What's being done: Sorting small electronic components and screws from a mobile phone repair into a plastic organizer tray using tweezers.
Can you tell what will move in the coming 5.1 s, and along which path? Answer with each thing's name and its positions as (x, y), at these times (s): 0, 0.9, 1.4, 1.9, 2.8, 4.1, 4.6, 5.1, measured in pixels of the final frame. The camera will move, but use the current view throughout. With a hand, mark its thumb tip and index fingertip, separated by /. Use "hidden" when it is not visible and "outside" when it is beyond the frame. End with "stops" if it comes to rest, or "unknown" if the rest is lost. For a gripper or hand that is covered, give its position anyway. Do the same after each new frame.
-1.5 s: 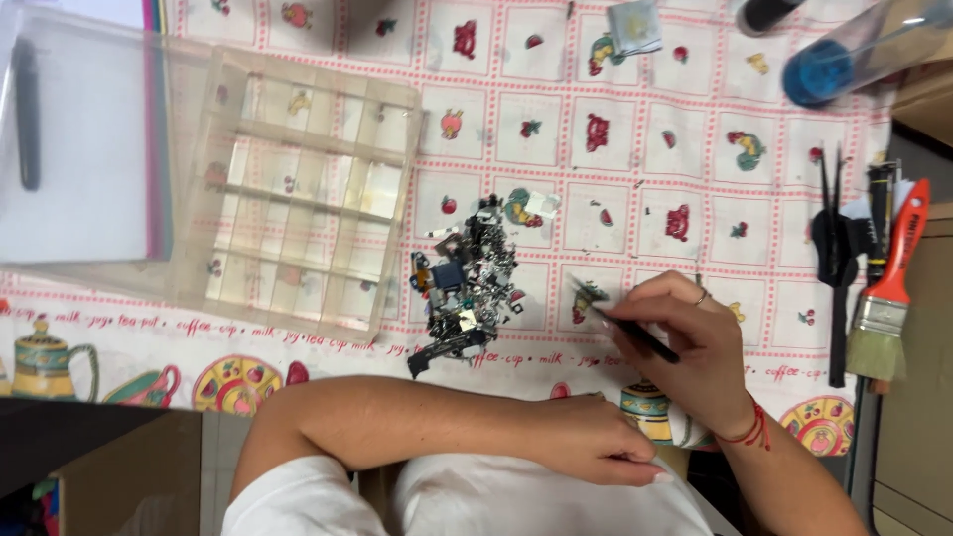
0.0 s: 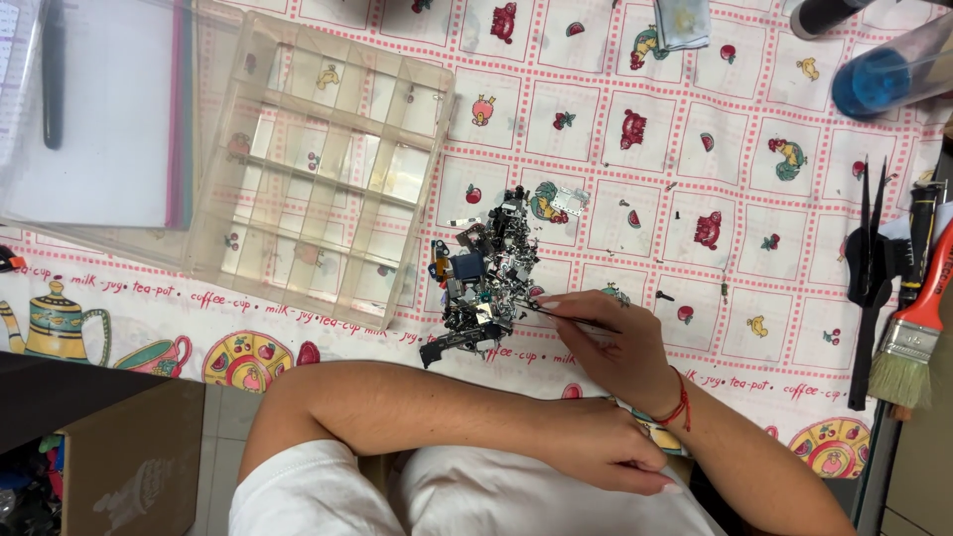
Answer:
black fine-tipped tweezers: (581, 320) (681, 259) (727, 205) (765, 190) (749, 192) (706, 205) (707, 211) (720, 218)
tiny metal phone component: hidden hidden (636, 199) (675, 176) (659, 186) (630, 190) stops
right hand: (561, 320)/(554, 312) (644, 266)/(662, 260) (707, 211)/(726, 205) (740, 192)/(761, 188) (729, 197)/(748, 192) (685, 208)/(692, 203) (686, 215)/(692, 208) (687, 224)/(705, 215)

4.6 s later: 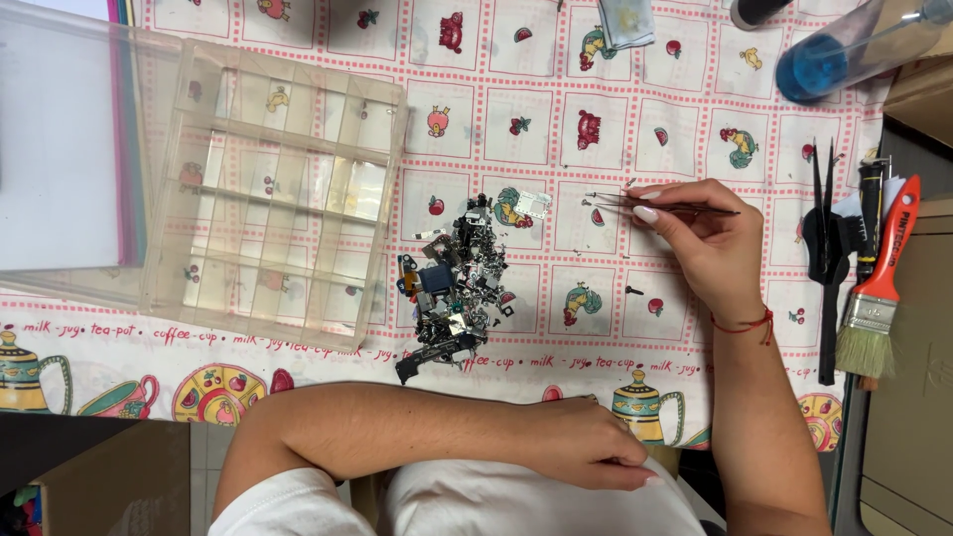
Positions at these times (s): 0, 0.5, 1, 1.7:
black fine-tipped tweezers: (666, 205) (677, 212) (632, 246) (564, 286)
right hand: (646, 211)/(651, 204) (646, 220)/(663, 210) (606, 262)/(615, 245) (544, 291)/(553, 277)

